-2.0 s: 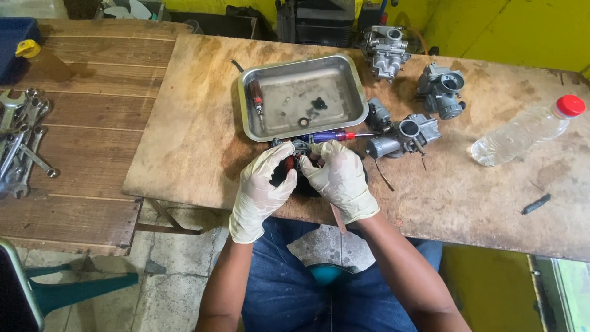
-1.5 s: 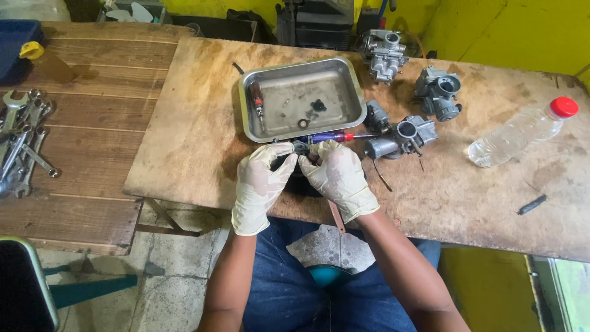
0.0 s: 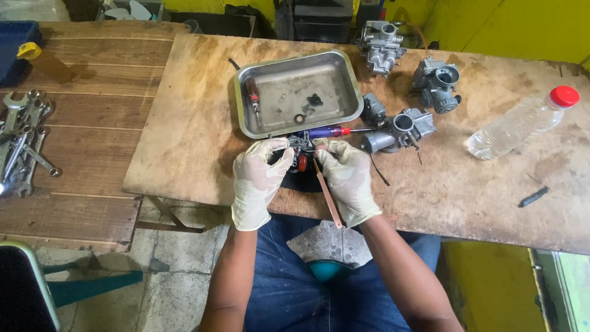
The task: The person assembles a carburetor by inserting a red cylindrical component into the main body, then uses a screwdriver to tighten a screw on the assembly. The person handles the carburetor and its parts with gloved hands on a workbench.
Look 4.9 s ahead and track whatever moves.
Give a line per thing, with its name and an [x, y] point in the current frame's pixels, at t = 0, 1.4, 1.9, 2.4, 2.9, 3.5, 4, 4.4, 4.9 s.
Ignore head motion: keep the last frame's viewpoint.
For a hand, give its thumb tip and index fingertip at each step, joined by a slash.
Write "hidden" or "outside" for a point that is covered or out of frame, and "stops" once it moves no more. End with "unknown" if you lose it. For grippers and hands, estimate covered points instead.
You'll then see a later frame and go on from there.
right hand: [316, 150]/[318, 145] [309, 148]/[311, 148] [310, 149]/[310, 148] [311, 150]/[314, 147] [317, 153]/[313, 155] [308, 151]/[307, 145] [306, 168]/[309, 143] [303, 168]/[307, 142] [301, 169]/[306, 143]

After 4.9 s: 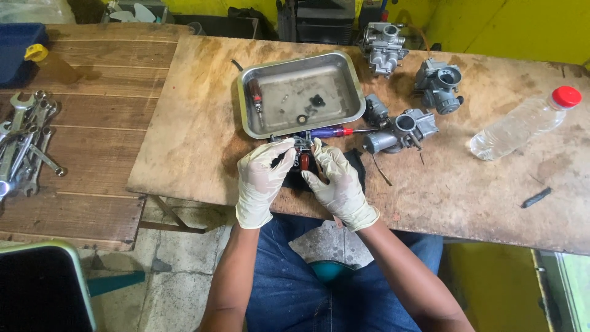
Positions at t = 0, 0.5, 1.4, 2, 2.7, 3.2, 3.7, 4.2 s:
right hand: [303, 170]/[309, 143] [306, 167]/[311, 145] [313, 153]/[315, 143] [316, 151]/[311, 150] [308, 169]/[307, 142] stops

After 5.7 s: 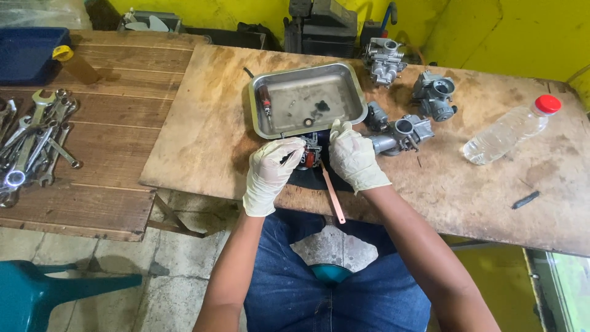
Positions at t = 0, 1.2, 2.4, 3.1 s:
right hand: [332, 148]/[337, 135] [330, 144]/[330, 125] [339, 161]/[333, 137] [341, 150]/[333, 128]

